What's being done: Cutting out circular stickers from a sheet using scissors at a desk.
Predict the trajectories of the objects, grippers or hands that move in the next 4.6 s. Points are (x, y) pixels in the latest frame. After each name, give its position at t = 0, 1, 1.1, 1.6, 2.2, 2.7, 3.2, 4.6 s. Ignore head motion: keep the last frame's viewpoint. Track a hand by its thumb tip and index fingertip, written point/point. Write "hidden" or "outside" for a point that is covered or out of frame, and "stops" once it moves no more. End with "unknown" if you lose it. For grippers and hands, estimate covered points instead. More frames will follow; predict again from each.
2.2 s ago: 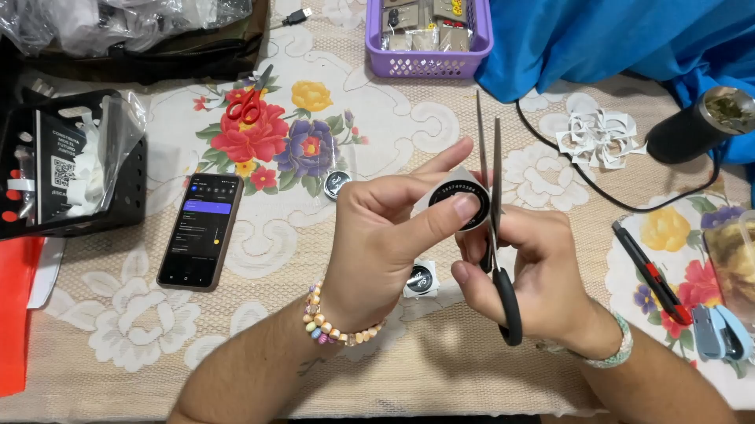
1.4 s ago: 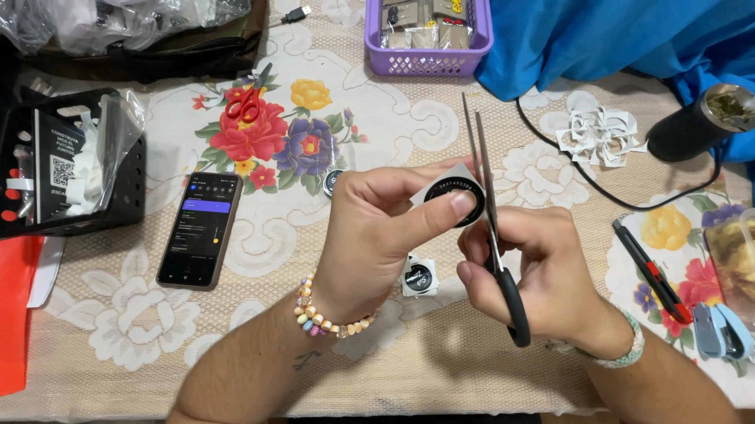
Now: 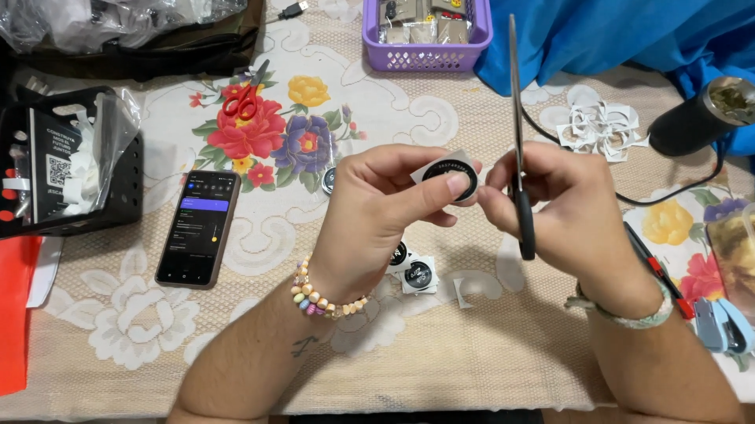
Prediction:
black-handled scissors: (520, 171) (473, 243) (548, 187) (607, 94) (471, 227) (468, 224) (470, 221) (478, 220)
round black sticker: (448, 180) (401, 155) (404, 156) (433, 170) (416, 175) (424, 185) (420, 178) (434, 176)
white paper scrap: (461, 293) (475, 270) (529, 235) hidden hidden hidden hidden hidden
left hand: (461, 183)/(458, 161) (406, 165)/(408, 138) (409, 164)/(412, 141) (445, 176)/(453, 162) (432, 171)/(434, 173) (439, 179)/(446, 176) (436, 179)/(435, 174) (449, 188)/(453, 196)
right hand: (478, 193)/(494, 198) (501, 262)/(479, 269) (563, 215)/(543, 216) (571, 118)/(586, 109) (424, 259)/(452, 248) (421, 254)/(449, 252) (424, 252)/(452, 251) (432, 247)/(456, 251)

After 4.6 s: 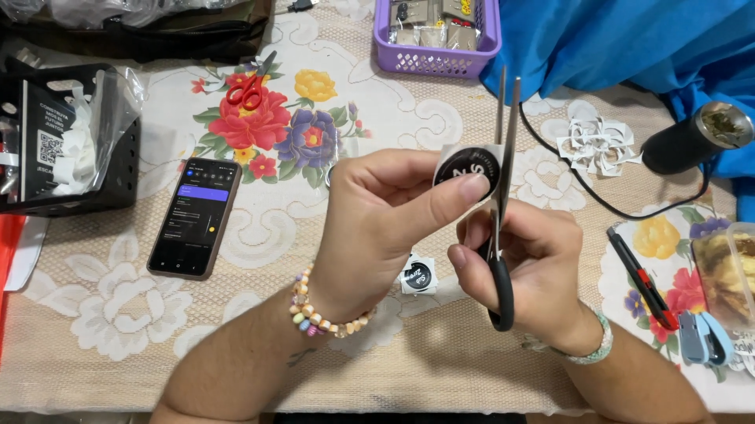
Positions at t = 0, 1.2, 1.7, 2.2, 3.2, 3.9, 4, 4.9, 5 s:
round black sticker: (467, 175) (468, 189) (461, 191) (464, 186) (469, 191) (464, 193) (464, 194) (459, 179) (461, 184)
left hand: (482, 188)/(483, 197) (477, 190)/(478, 192) (471, 197)/(469, 183) (474, 192)/(474, 179) (488, 190)/(487, 213) (482, 200)/(487, 198) (483, 201)/(486, 196) (470, 179)/(472, 174) (473, 184)/(479, 176)
right hand: (450, 247)/(473, 253) (458, 253)/(478, 252) (463, 258)/(481, 264) (465, 256)/(484, 264) (465, 251)/(485, 251) (473, 257)/(493, 262) (473, 257)/(492, 259) (459, 249)/(477, 252) (459, 249)/(476, 246)

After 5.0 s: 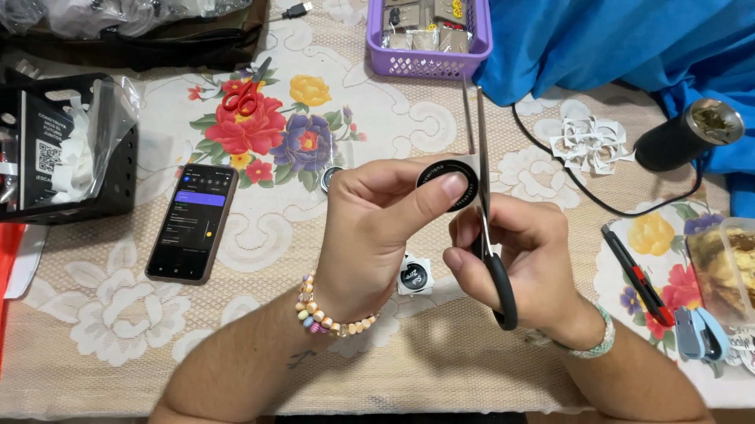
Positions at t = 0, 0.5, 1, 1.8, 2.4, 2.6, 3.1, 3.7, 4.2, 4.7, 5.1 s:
round black sticker: (447, 185) (447, 184) (446, 186) (444, 187) (453, 195) (453, 197) (450, 197) (443, 200) (455, 191) stops
left hand: (458, 185)/(464, 177) (460, 183)/(463, 184) (460, 188)/(463, 174) (460, 191)/(458, 179) (470, 200)/(474, 183) (471, 199)/(473, 190) (467, 202)/(473, 190) (465, 209)/(468, 193) (467, 195)/(473, 183) (472, 198)/(478, 188) (472, 197)/(477, 191)
right hand: (449, 250)/(466, 247) (444, 245)/(464, 244) (454, 251)/(474, 258) (460, 257)/(481, 263) (452, 253)/(473, 252) (454, 253)/(473, 254) (458, 257)/(478, 259) (463, 264)/(482, 269) (459, 255)/(477, 255) (463, 255)/(479, 255) (467, 254)/(485, 259)

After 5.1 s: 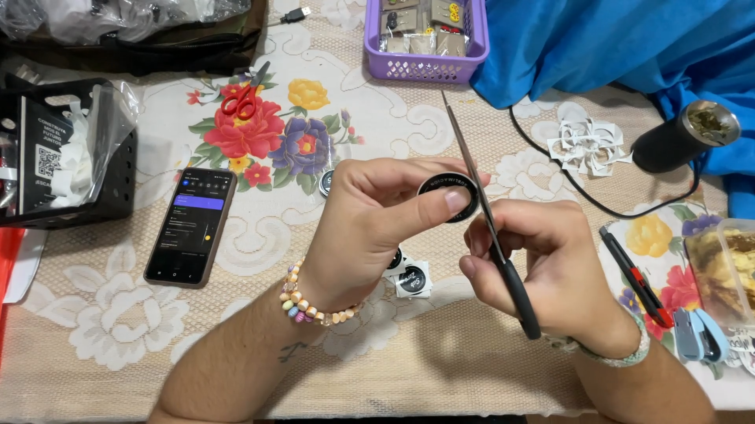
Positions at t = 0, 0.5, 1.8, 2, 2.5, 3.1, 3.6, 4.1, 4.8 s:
black-handled scissors: (491, 230) (497, 231) (464, 194) (425, 216) (425, 209) (550, 130) (478, 177) (476, 185) (476, 185)
round black sticker: (448, 197) (448, 195) (407, 168) (363, 207) (363, 210) (365, 213) (372, 215) (367, 211) (325, 167)
left hand: (465, 201)/(470, 194) (466, 199)/(470, 188) (408, 171)/(410, 159) (363, 213)/(367, 205) (363, 214)/(367, 207) (367, 216)/(370, 211) (372, 218)/(376, 215) (368, 213)/(366, 205) (319, 198)/(298, 165)
right hand: (462, 257)/(480, 262) (471, 258)/(491, 265) (445, 225)/(453, 208) (414, 254)/(426, 241) (417, 236)/(424, 227) (558, 161)/(548, 146) (494, 195)/(485, 186) (372, 227)/(369, 197) (323, 168)/(327, 161)

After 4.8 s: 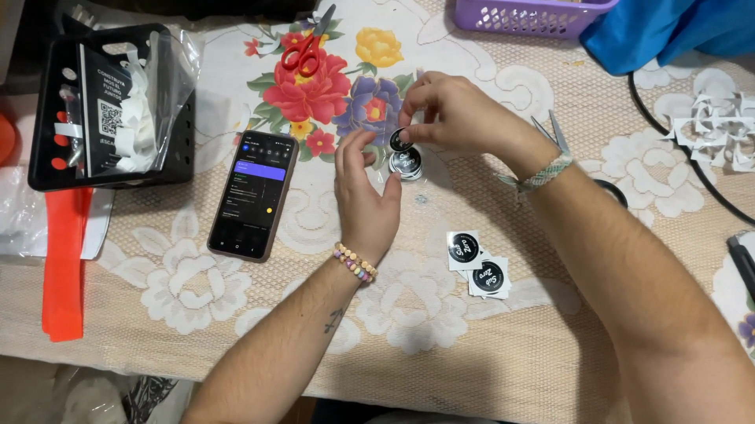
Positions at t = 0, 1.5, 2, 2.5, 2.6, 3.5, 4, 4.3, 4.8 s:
round black sticker: (401, 139) (415, 124) (416, 166) (468, 206) (468, 205) (477, 234) (474, 222) hidden hidden
small clear bag of stickers: (406, 161) (408, 161) (402, 176) (434, 200) (431, 200) (443, 199) (447, 206) (449, 214) (445, 207)
left hand: (393, 175)/(376, 136) (413, 182)/(376, 125) (435, 182)/(371, 116) (456, 214)/(453, 185) (459, 216)/(455, 177) (437, 208)/(447, 186) (426, 213)/(452, 194) (431, 213)/(455, 196) (444, 205)/(454, 194)
right hand: (400, 140)/(404, 132) (413, 120)/(422, 123) (421, 164)/(424, 158) (471, 202)/(476, 205) (474, 203)/(479, 206) (482, 234)/(501, 240) (475, 224)/(502, 237) (480, 208)/(496, 229) (479, 204)/(474, 208)

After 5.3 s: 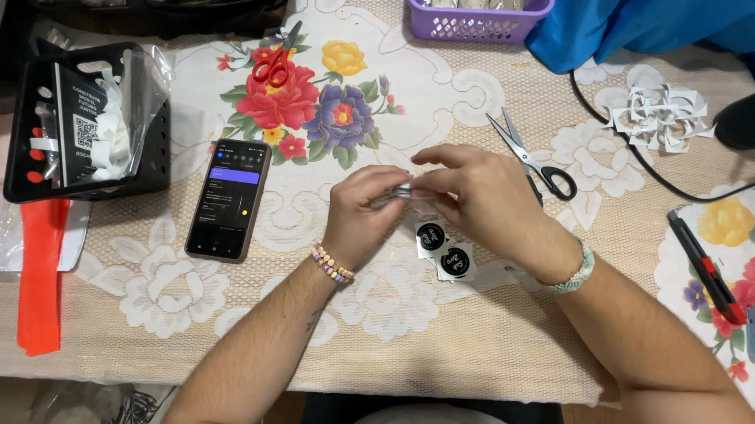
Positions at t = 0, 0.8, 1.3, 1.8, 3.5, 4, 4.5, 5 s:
small clear bag of stickers: (401, 191) (393, 178) (395, 176) (394, 178) (383, 163) stops
black mate cup with metal rim: (736, 125) (736, 125) (736, 125) (736, 125) (736, 125) outside outside outside
left hand: (404, 193)/(413, 176) (401, 186)/(392, 165) (394, 178)/(389, 157) (396, 182)/(390, 161) (432, 254)/(436, 221) (435, 240)/(433, 236) (438, 238)/(436, 232) (438, 235)/(436, 230)
right hand: (424, 195)/(420, 193) (269, 269)/(272, 259) (262, 186)/(235, 155) (477, 214)/(474, 193) outside (754, 112)/outside outside outside/(543, 393)

